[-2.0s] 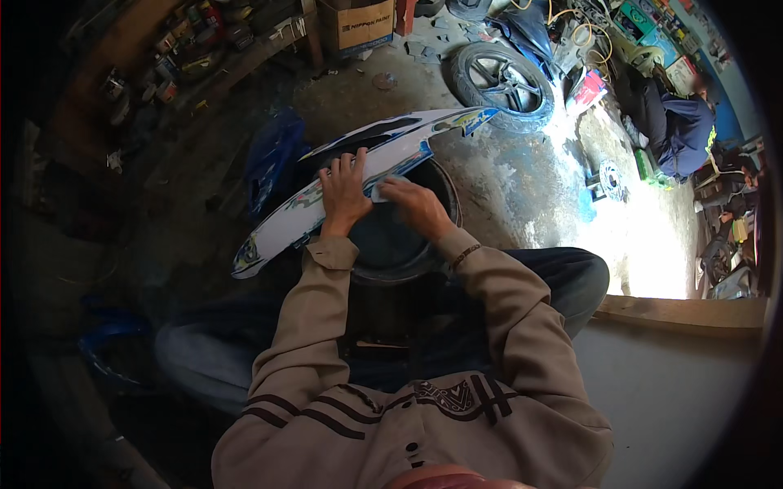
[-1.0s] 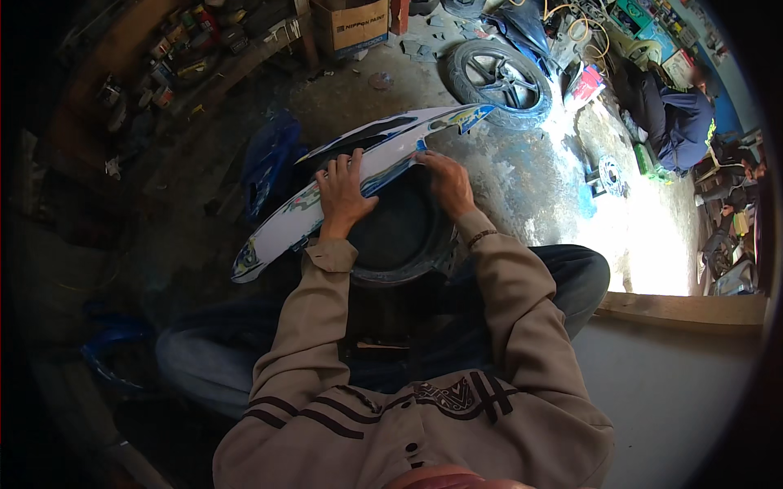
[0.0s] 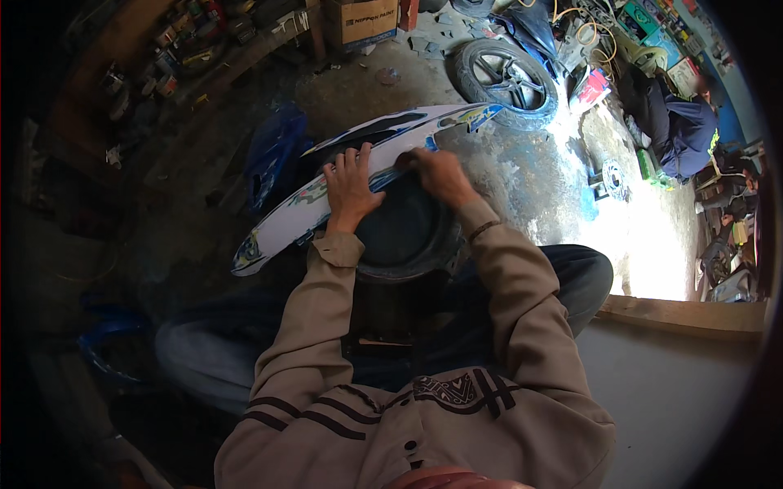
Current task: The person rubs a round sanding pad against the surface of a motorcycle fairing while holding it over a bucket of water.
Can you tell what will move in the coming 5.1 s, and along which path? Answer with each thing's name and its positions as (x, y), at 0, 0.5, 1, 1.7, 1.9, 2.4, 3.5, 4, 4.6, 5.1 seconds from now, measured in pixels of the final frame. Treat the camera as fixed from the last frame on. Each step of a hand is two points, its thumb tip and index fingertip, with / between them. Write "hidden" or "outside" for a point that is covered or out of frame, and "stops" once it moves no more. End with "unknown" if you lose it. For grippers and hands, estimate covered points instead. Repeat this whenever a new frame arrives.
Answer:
round sanding pad: (407, 160) (379, 184) (382, 179) (414, 160) (386, 178) (383, 181) (417, 155) (422, 153) (416, 161) (406, 164)
right hand: (416, 164)/(409, 160) (389, 187)/(385, 183) (397, 180)/(391, 175) (419, 162)/(412, 153) (402, 176)/(395, 169) (403, 175)/(394, 171) (430, 158)/(418, 156) (432, 160)/(419, 155) (426, 165)/(416, 160) (415, 163)/(414, 156)

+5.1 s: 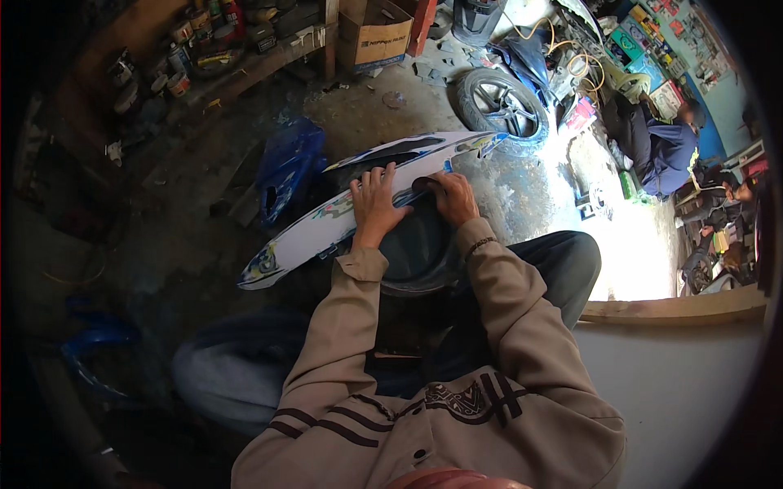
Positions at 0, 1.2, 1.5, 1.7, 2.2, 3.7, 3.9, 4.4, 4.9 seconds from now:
round sanding pad: (422, 185) (416, 192) (408, 202) (409, 199) (412, 199) (431, 176) (412, 187) (416, 184) (409, 190)
left hand: (410, 209)/(393, 163) (400, 208)/(384, 162) (400, 207)/(383, 162) (399, 208)/(382, 162) (399, 206)/(383, 162) (396, 207)/(382, 161) (395, 207)/(383, 161) stops
right hand: (431, 184)/(430, 177) (426, 193)/(415, 187) (418, 199)/(411, 194) (417, 196)/(412, 193) (419, 197)/(412, 193) (437, 189)/(425, 179) (427, 192)/(418, 183) (426, 192)/(420, 182) (416, 196)/(410, 188)

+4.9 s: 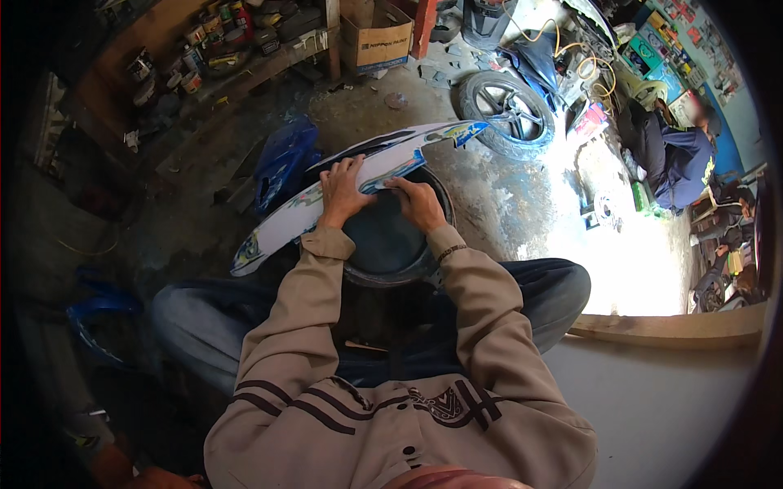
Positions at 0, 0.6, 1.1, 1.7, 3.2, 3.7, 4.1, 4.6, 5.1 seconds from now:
white and blue motorcycle fairing: (362, 171) (370, 174) (376, 178) stops
round sanding pad: (389, 185) (414, 177) (419, 183) (418, 189) (417, 193) (403, 201) (400, 200) (429, 184) (434, 174)
left hand: (373, 199)/(363, 155) (392, 202)/(387, 155) (393, 206)/(389, 160) (396, 205)/(390, 159) (392, 206)/(389, 161) (394, 206)/(389, 161) (394, 206)/(388, 160) (393, 204)/(388, 159) (398, 200)/(389, 156)
right hand: (396, 191)/(391, 183) (418, 185)/(410, 175) (426, 192)/(417, 183) (429, 198)/(416, 188) (423, 201)/(413, 195) (420, 203)/(411, 199) (421, 205)/(406, 198) (435, 193)/(423, 184) (431, 175)/(430, 165)

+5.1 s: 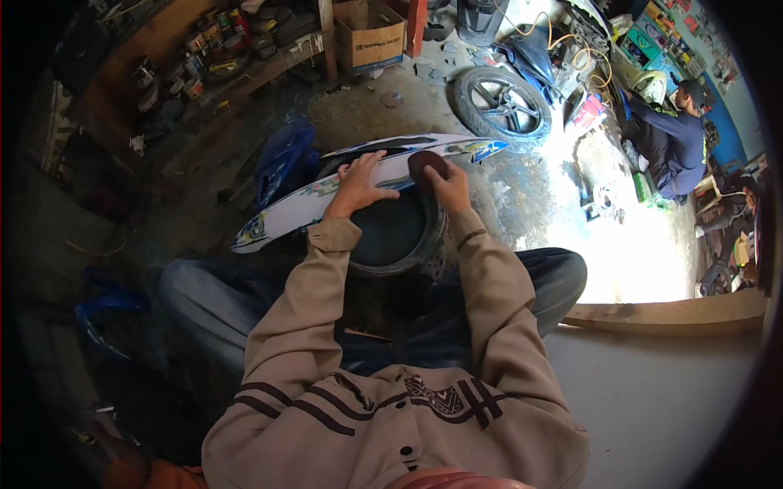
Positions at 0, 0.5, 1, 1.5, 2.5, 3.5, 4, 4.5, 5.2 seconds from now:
white and blue motorcycle fairing: (372, 172) (370, 172) (372, 172) (367, 164) (384, 183) (393, 181) (392, 178) stops
round sanding pad: (426, 167) (393, 196) (363, 160) (365, 161) (346, 147) (349, 163) (397, 209) (386, 205) (363, 194)
left hand: (393, 194)/(383, 152) (397, 194)/(399, 182) (362, 162)/(352, 154) (362, 162)/(344, 150) (346, 141)/(340, 138) (356, 163)/(354, 152) (405, 217)/(408, 207) (398, 212)/(402, 201) (382, 202)/(386, 192)
right hand: (423, 169)/(422, 159) (427, 168)/(432, 165) (436, 169)/(439, 172) (431, 161)/(433, 158) (422, 217)/(435, 161) (418, 218)/(425, 166) (418, 217)/(424, 163) (417, 206)/(441, 162) (418, 202)/(443, 159)

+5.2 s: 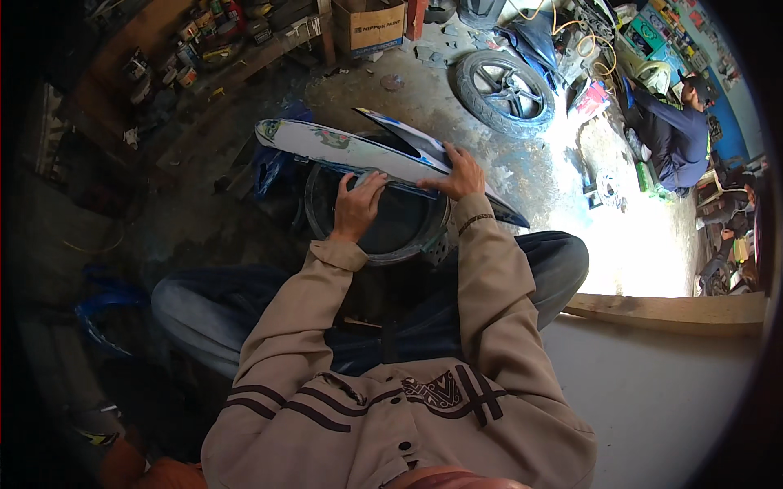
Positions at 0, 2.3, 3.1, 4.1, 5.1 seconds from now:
white and blue motorcycle fairing: (393, 160) (378, 155) stops
round sanding pad: (363, 181) (327, 156) (381, 180) (374, 180) (341, 176)
left hand: (383, 189)/(387, 178) (329, 152)/(330, 148) (386, 186)/(387, 179) (384, 187)/(387, 178) (361, 182)/(363, 177)
right hand: (419, 188)/(445, 145) (411, 178)/(430, 146) (408, 176)/(429, 145) (410, 177)/(431, 148) (412, 182)/(430, 149)

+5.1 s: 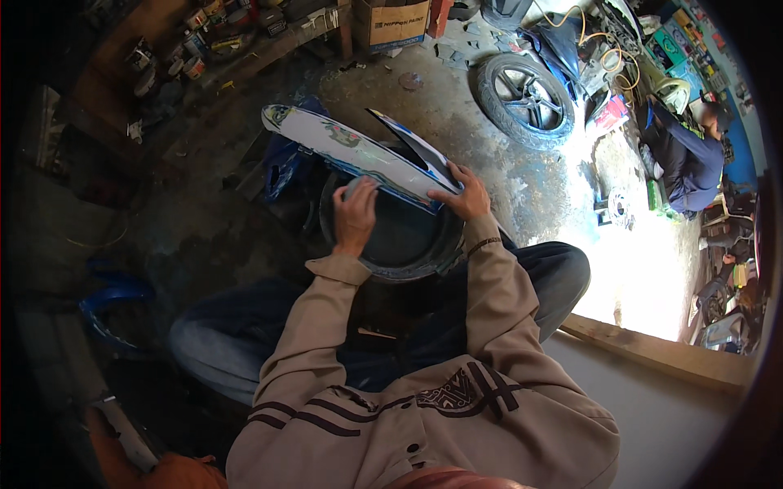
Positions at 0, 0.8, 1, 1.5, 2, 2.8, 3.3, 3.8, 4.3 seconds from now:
round sanding pad: (357, 187) (396, 201) (375, 192) (408, 206) (397, 200) (372, 190) (396, 203) (410, 206) (393, 200)
left hand: (378, 195)/(381, 189) (414, 210)/(415, 203) (396, 198)/(397, 191) (422, 214)/(423, 209) (414, 208)/(413, 201) (396, 197)/(397, 190) (414, 212)/(416, 203) (425, 215)/(426, 209) (410, 206)/(411, 198)

